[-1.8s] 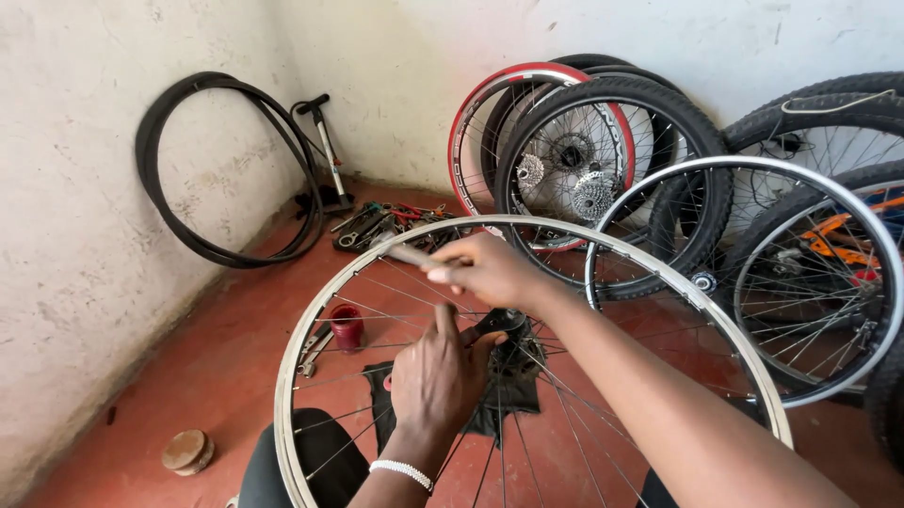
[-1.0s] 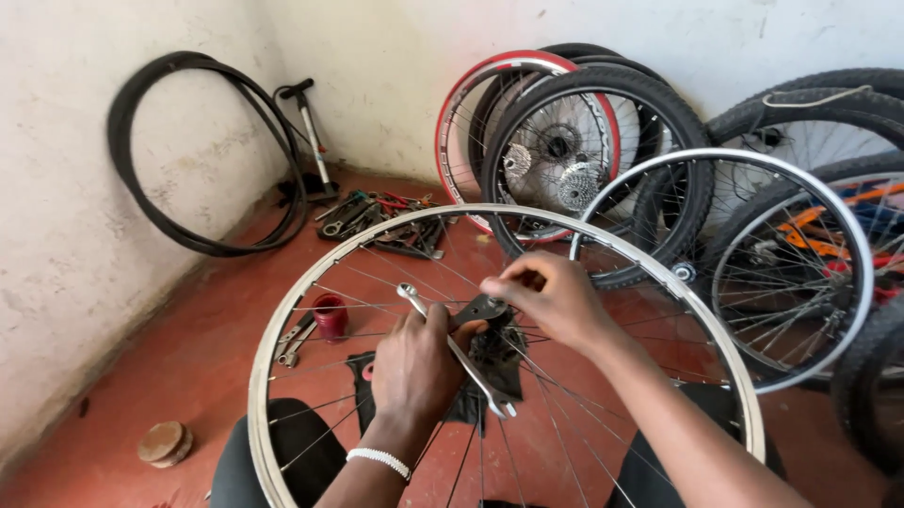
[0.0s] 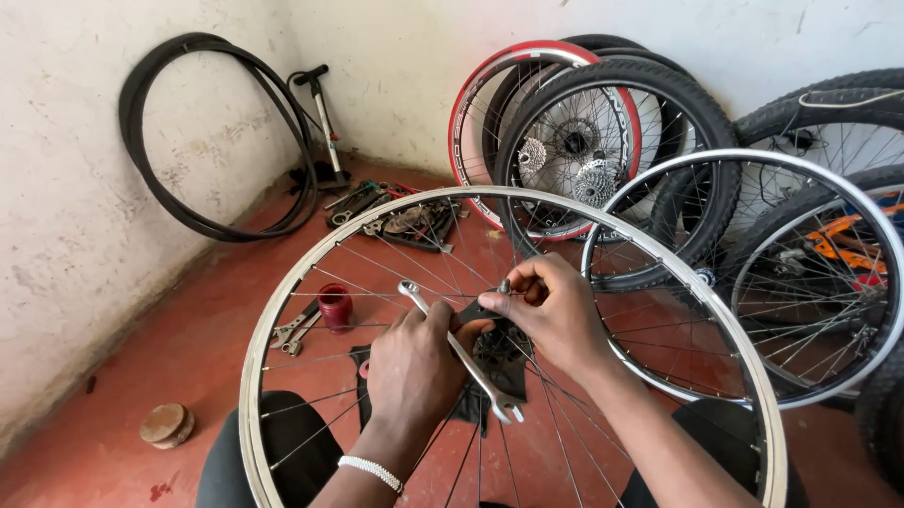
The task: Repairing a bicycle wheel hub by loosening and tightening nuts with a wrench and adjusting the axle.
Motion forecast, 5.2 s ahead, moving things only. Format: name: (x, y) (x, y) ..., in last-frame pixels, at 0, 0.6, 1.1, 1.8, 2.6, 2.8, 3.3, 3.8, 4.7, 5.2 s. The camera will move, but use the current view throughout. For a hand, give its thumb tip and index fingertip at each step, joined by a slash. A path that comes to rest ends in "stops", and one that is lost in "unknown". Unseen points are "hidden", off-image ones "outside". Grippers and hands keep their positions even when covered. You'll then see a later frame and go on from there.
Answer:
right hand: (487, 305)/(511, 296) (491, 308)/(500, 288) (498, 309)/(499, 293) (499, 304)/(497, 296) (496, 303)/(494, 289) (502, 300)/(492, 292) (500, 304)/(488, 295) (501, 301)/(491, 293) (504, 303)/(485, 287) (502, 307)/(496, 289)

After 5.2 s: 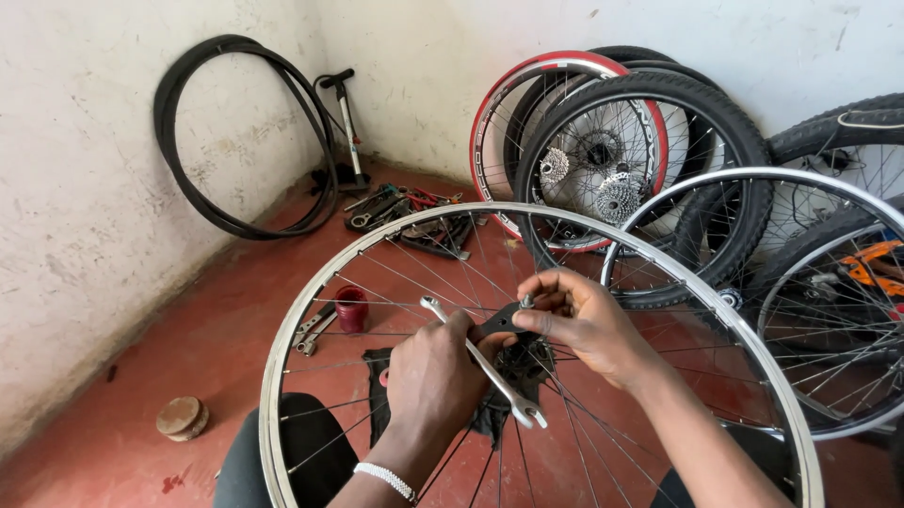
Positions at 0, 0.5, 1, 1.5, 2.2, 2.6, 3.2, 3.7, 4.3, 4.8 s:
right hand: (523, 318)/(517, 299) (517, 318)/(522, 305) (522, 311)/(511, 303) (523, 317)/(511, 294) (521, 322)/(507, 307) (513, 314)/(521, 292) (530, 312)/(523, 274) (535, 309)/(521, 283) (514, 326)/(512, 303) (511, 313)/(506, 290)

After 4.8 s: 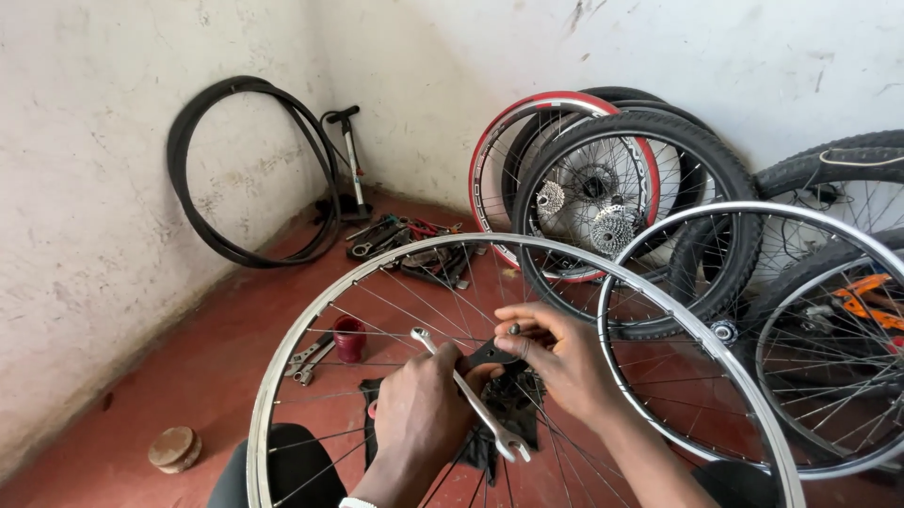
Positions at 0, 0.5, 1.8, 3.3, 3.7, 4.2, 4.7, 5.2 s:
right hand: (501, 345)/(497, 322) (508, 343)/(512, 333) (507, 348)/(510, 325) (512, 352)/(502, 340) (506, 349)/(506, 332) (512, 341)/(500, 328) (518, 341)/(507, 325) (518, 343)/(510, 321)

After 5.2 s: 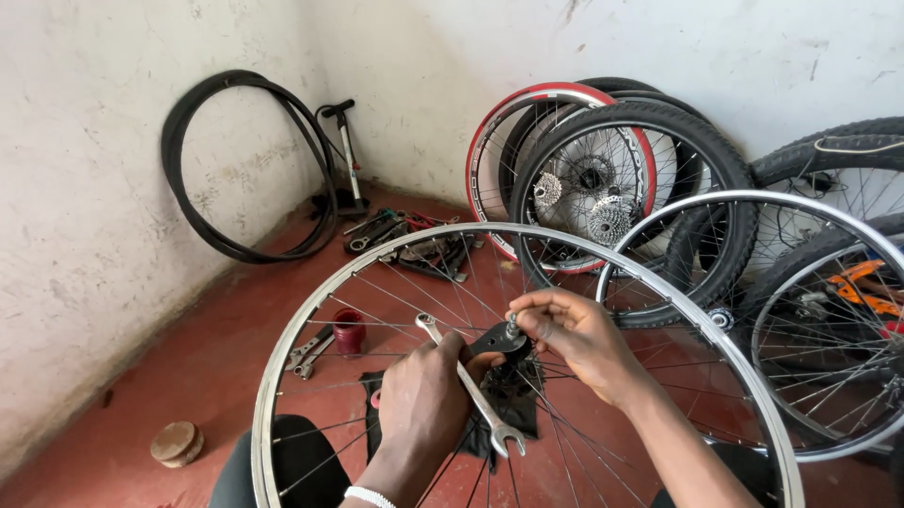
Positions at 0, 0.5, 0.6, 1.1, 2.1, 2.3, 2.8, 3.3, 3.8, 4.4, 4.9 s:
right hand: (521, 330)/(513, 308) (517, 333)/(510, 314) (527, 325)/(514, 306) (526, 320)/(514, 302) (505, 323)/(513, 319) (520, 323)/(506, 326) (517, 335)/(501, 321) (495, 326)/(519, 315) (516, 331)/(515, 331) (504, 330)/(519, 319) (502, 328)/(518, 320)

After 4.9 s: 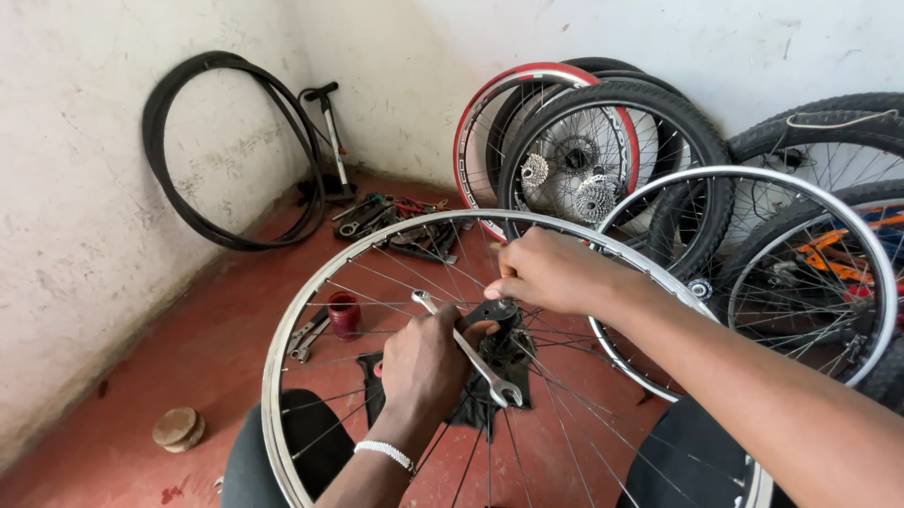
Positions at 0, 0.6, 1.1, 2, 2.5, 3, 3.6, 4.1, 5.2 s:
left hand: (496, 329)/(456, 342) (491, 328)/(462, 344) (495, 326)/(454, 338) (495, 323)/(460, 328) (494, 322)/(462, 326) (495, 324)/(466, 324) (496, 324)/(465, 333) (497, 325)/(465, 335) (496, 328)/(469, 325)
right hand: (494, 296)/(509, 288) (508, 294)/(504, 290) (493, 302)/(520, 298) (500, 301)/(516, 288) (496, 298)/(527, 291) (488, 296)/(536, 295) (496, 301)/(525, 297) stops

